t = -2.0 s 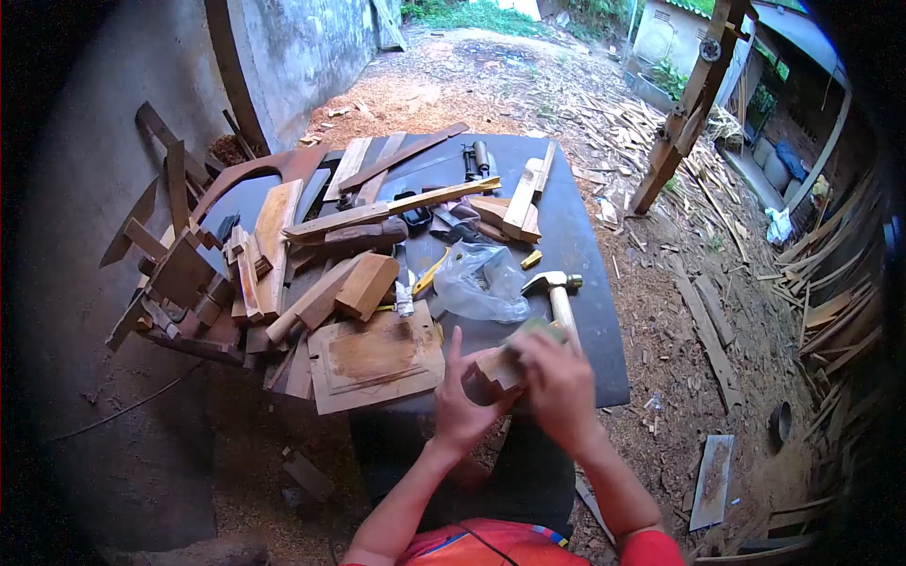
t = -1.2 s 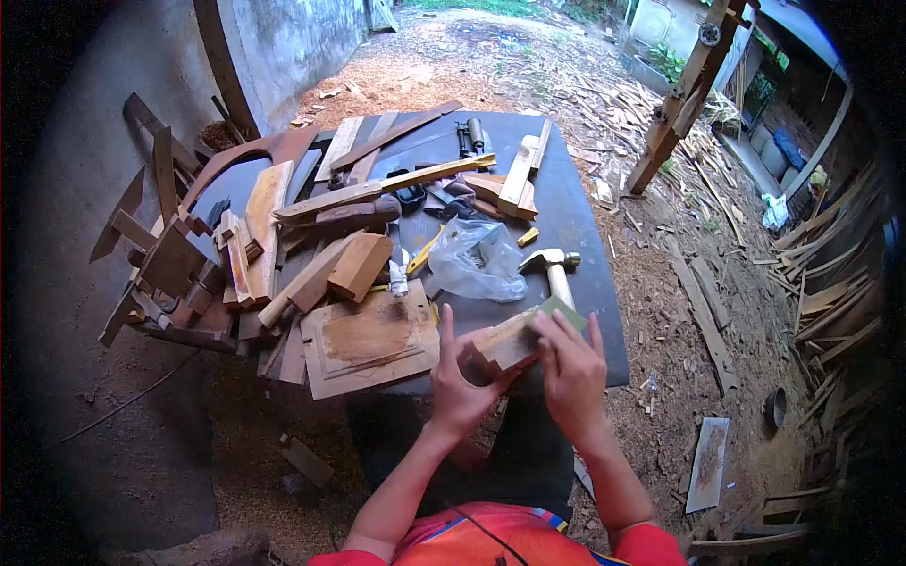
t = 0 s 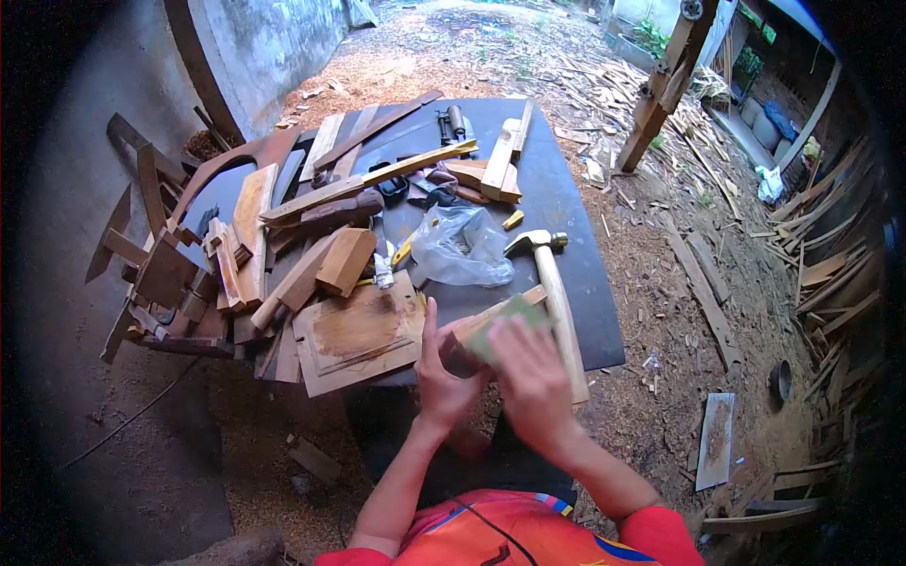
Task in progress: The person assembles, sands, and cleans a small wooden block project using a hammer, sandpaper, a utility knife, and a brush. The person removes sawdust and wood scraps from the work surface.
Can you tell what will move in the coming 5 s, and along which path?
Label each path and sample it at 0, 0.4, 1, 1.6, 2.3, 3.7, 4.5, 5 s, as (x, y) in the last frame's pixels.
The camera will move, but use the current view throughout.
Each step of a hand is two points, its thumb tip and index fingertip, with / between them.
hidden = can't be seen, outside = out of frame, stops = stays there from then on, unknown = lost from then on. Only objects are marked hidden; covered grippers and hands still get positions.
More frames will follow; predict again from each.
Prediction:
layered wooden block: (478, 331) (475, 336) (469, 338) (505, 315) (469, 338) (487, 323) (490, 303) (477, 327)
green sandpaper: (504, 325) (510, 307) (503, 313) (467, 335) (494, 309) (525, 326) (474, 330) (499, 297)
left hand: (500, 357)/(426, 298) (496, 356)/(426, 297) (498, 354)/(426, 299) (491, 351)/(427, 299) (495, 351)/(400, 302) (480, 381)/(484, 358) (493, 358)/(435, 299) (493, 357)/(394, 301)
right hand: (501, 364)/(496, 335) (504, 349)/(493, 319) (494, 353)/(482, 326) (471, 375)/(459, 352) (493, 337)/(482, 314) (537, 340)/(534, 315) (481, 366)/(472, 320) (495, 337)/(479, 303)

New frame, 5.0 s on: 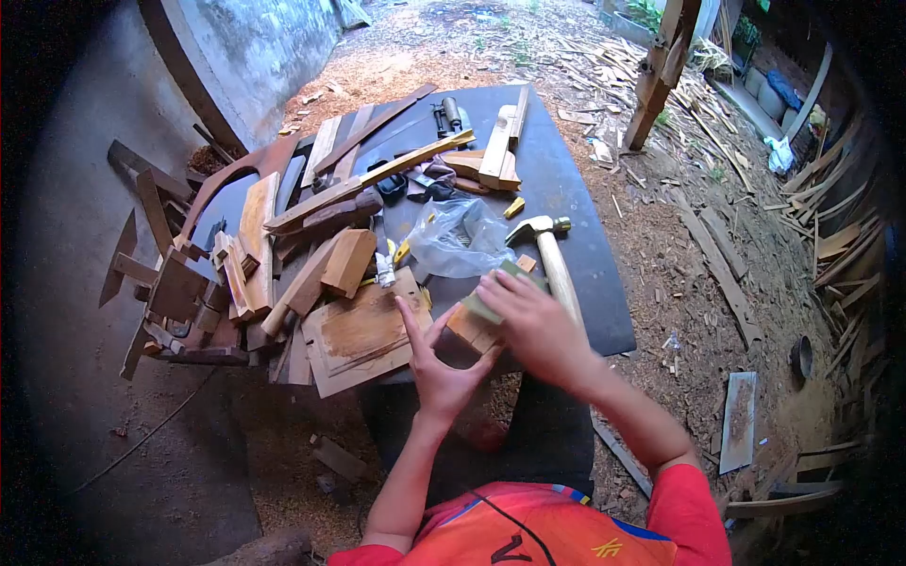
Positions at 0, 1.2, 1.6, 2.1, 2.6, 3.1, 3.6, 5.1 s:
layered wooden block: (478, 320) (492, 294) (478, 319) (483, 313) (484, 312) (479, 313) (499, 289) (492, 292)
green sandpaper: (498, 289) (455, 326) (494, 285) (518, 276) (515, 263) (486, 296) (459, 321) (484, 311)
right hand: (497, 329)/(479, 295) (478, 340)/(462, 322) (502, 319)/(482, 293) (513, 320)/(502, 295) (516, 296)/(506, 272) (500, 320)/(484, 299) (468, 348)/(455, 330) (505, 343)/(486, 317)

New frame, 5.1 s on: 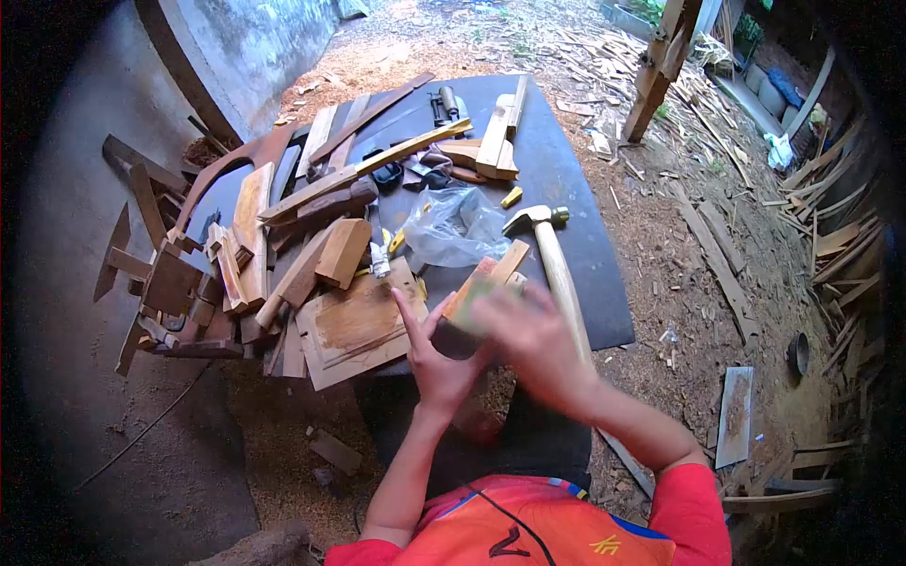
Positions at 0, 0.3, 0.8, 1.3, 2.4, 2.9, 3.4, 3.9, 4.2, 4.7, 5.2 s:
layered wooden block: (488, 283) (475, 300) (495, 278) (488, 302) (488, 302) (488, 302) (488, 302) (488, 302) (477, 315) (461, 328) (478, 307)
green sandpaper: (480, 303) (490, 289) (464, 320) (459, 338) (338, 249) (347, 269) stops
yellow-handled brush: (396, 242) (396, 242) (396, 242) (396, 242) (396, 242) (402, 194) (495, 274) (468, 269) (465, 260) (447, 315) (496, 260)
left hand: (498, 338)/(391, 290) (496, 340)/(390, 293) (496, 337)/(394, 290) (468, 351)/(468, 335) (397, 254)/(395, 239) (390, 197)/(378, 188) (470, 295)/(478, 272) (493, 348)/(414, 282) (496, 339)/(414, 288) (493, 338)/(407, 288) (490, 337)/(405, 289)
right hand: (501, 335)/(483, 309) (514, 314)/(498, 287) (488, 346)/(461, 328) (537, 316)/(537, 284) (608, 284)/(617, 274) (607, 285)/(619, 275) (525, 301)/(520, 247) (466, 295)/(456, 286) (465, 291)/(464, 277) (443, 332)/(435, 321) (494, 277)/(479, 266)

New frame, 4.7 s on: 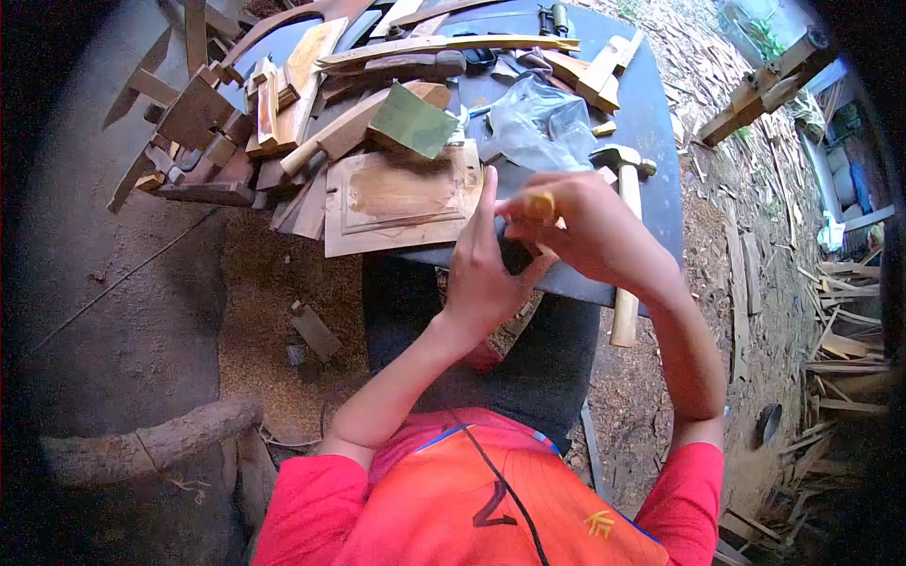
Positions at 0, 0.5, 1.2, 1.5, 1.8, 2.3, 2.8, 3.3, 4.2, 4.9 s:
layered wooden block: (521, 235) (549, 219) (559, 204) (548, 188) (531, 177) (523, 157) (531, 148) (521, 174) (511, 199) (511, 209)
yellow-handled brush: (537, 207) (595, 175) (596, 257) (600, 232) (588, 177) (531, 214) (503, 197) (589, 146) (555, 194) (558, 179)
left hand: (556, 258)/(485, 166) (553, 256)/(482, 167) (546, 268)/(540, 207) (542, 255)/(519, 189) (528, 217)/(496, 167) (516, 203)/(490, 151) (525, 205)/(495, 153) (524, 201)/(490, 151) (536, 241)/(463, 141) (531, 243)/(449, 140)
right hand: (516, 228)/(509, 213) (580, 193)/(567, 176) (574, 258)/(555, 238) (560, 238)/(553, 222) (575, 198)/(557, 176) (537, 200)/(517, 186) (525, 186)/(507, 171) (556, 168)/(562, 141) (537, 216)/(522, 198) (536, 209)/(518, 186)

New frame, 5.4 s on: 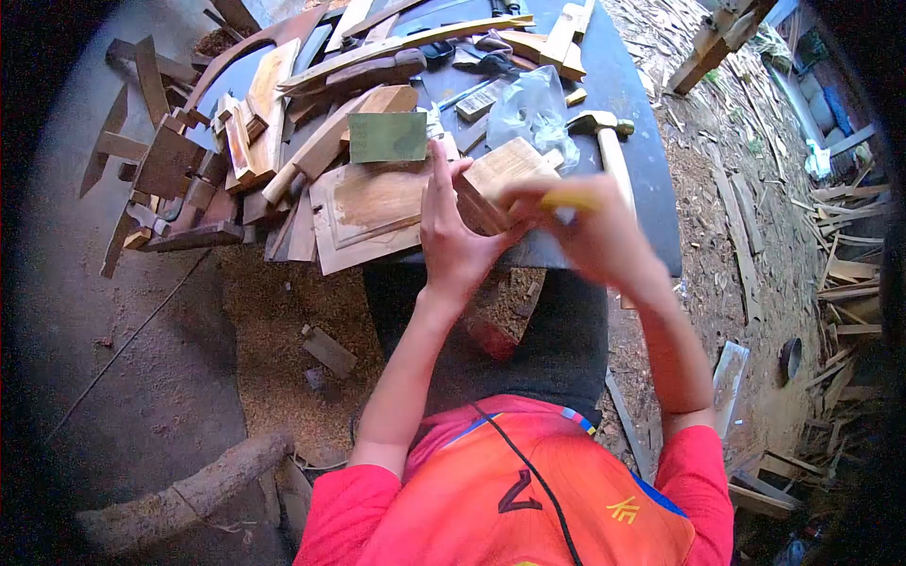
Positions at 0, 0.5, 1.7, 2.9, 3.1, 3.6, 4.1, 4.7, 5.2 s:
yellow-handled brush: (562, 201) (558, 247) (593, 154) (513, 188) (523, 157) (572, 173) (550, 192) (545, 138) (527, 134)
left hand: (528, 222)/(425, 136) (526, 224)/(430, 141) (533, 201)/(458, 144) (515, 214)/(472, 172) (520, 205)/(470, 167) (515, 215)/(470, 170) stops
right hand: (539, 201)/(523, 178) (534, 243)/(507, 225) (549, 169)/(538, 154) (494, 202)/(478, 186) (527, 179)/(504, 159) (557, 178)/(533, 157) (544, 207)/(511, 181) (539, 161)/(520, 142) (520, 169)/(506, 145)

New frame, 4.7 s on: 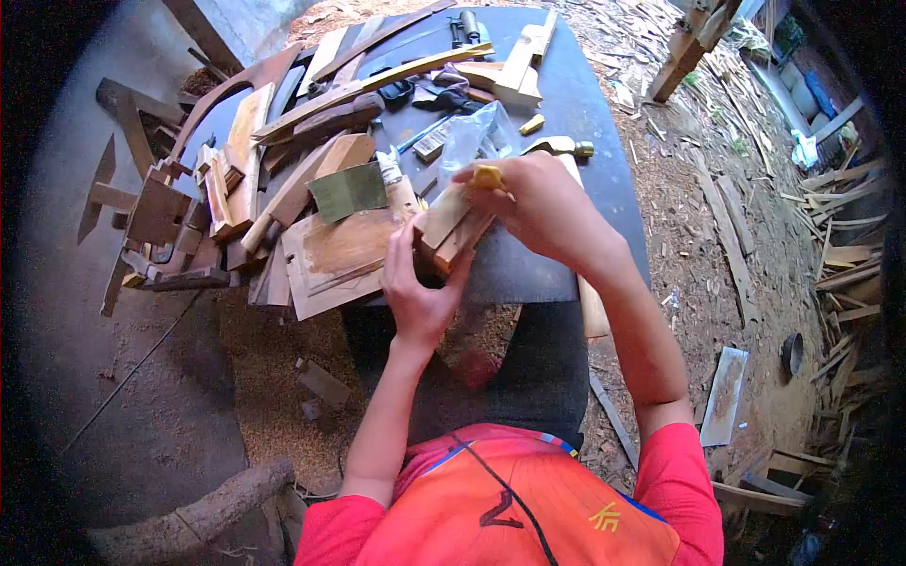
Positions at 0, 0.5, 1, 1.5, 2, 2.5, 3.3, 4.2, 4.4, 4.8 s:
layered wooden block: (453, 224) (449, 228) (450, 227) (459, 217) (459, 214) (455, 222) (461, 226) (451, 216) (437, 202) (429, 195)
yellow-handled brush: (487, 178) (464, 179) (461, 213) (476, 268) (468, 250) (492, 183) (500, 149) (638, 176) (654, 213) (658, 232)
left hand: (467, 251)/(419, 215) (465, 251)/(418, 216) (467, 255)/(421, 218) (465, 254)/(418, 215) (466, 253)/(417, 215) (469, 252)/(418, 214) (470, 260)/(416, 221) (455, 234)/(405, 208) (421, 201)/(367, 182) (590, 347)/(607, 312)
right hand: (482, 202)/(463, 185) (460, 214)/(445, 192) (459, 255)/(445, 226) (455, 275)/(438, 258) (452, 253)/(440, 233) (486, 198)/(479, 181) (486, 178)/(487, 166) (605, 168)/(598, 159) (635, 197)/(629, 187) (649, 217)/(643, 206)

